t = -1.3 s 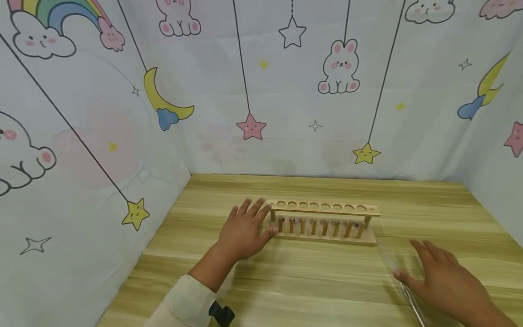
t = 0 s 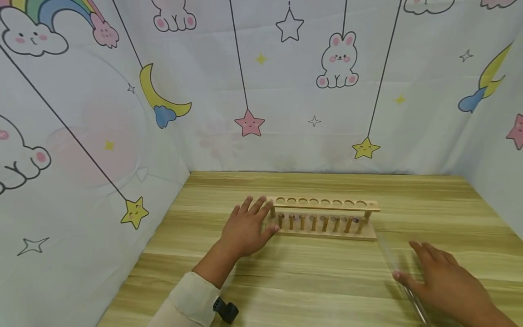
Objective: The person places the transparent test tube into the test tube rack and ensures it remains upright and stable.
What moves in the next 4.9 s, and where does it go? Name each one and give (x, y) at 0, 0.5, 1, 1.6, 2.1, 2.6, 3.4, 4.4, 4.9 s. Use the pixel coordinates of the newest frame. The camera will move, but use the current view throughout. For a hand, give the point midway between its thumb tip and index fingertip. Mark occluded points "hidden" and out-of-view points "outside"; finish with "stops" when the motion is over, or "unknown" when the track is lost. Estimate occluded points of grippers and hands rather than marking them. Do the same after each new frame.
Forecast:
transparent test tube: (401, 279) (401, 279) (401, 279) (401, 279) (401, 279) (401, 279) (401, 279) (403, 274) (407, 265)
right hand: (395, 255) (395, 258) (394, 260) (395, 263) (395, 265) (396, 269) (397, 287) (402, 291) (405, 282)

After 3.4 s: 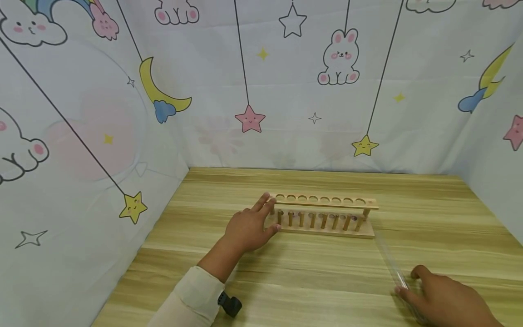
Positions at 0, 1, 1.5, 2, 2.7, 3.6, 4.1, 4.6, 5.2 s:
transparent test tube: (398, 273) (401, 272) (405, 262) (411, 247) (424, 242) (428, 240) (427, 237) (427, 233) (426, 229)
right hand: (394, 284) (399, 288) (402, 279) (406, 264) (407, 259) (405, 254) (405, 249) (405, 245) (405, 241)

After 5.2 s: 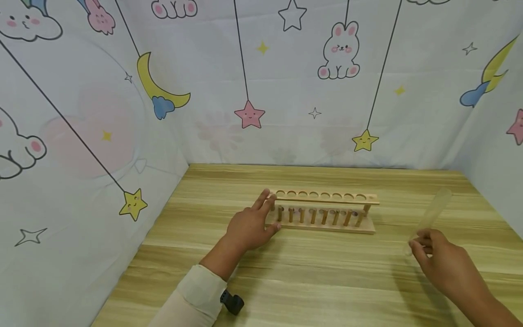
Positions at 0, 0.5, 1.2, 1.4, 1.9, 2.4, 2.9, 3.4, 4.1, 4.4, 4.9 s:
transparent test tube: (427, 224) (427, 220) (427, 216) (427, 215) (427, 214) (425, 211) (421, 209) (419, 206) (415, 204) (415, 202) (413, 199)
right hand: (406, 236) (406, 234) (406, 231) (406, 230) (406, 229) (404, 226) (401, 224) (399, 222) (396, 220) (396, 218) (394, 215)

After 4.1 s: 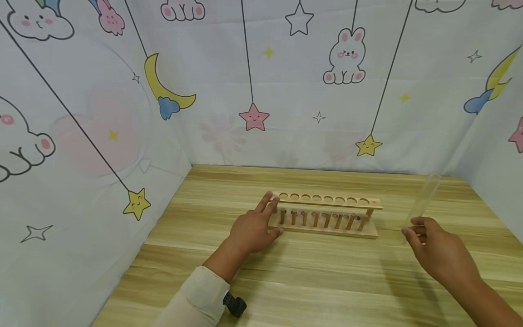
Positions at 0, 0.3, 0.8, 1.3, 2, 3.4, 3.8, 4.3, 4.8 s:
transparent test tube: (419, 209) (419, 207) (417, 204) (417, 201) (414, 199) (408, 194) (407, 193) (406, 191) (404, 190)
right hand: (400, 224) (399, 222) (397, 220) (398, 218) (395, 215) (390, 210) (388, 209) stops

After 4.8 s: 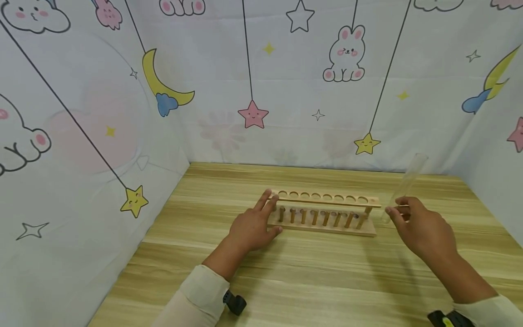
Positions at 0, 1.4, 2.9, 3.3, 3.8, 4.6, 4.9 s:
transparent test tube: (403, 188) (395, 186) (387, 182) (384, 181) (381, 180) (377, 179) (375, 178)
right hand: (384, 204) (377, 201) (371, 198) (368, 197) (365, 196) stops

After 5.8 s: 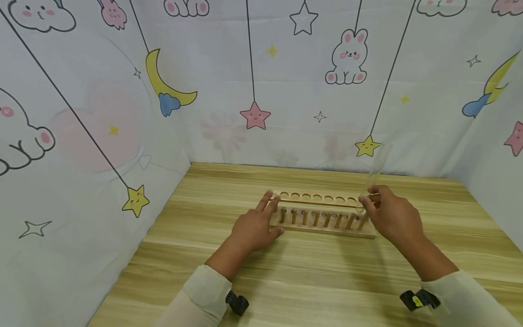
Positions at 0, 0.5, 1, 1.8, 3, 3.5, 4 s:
transparent test tube: (371, 178) (368, 176) (364, 174) (360, 172) (351, 169) (347, 168) (344, 167)

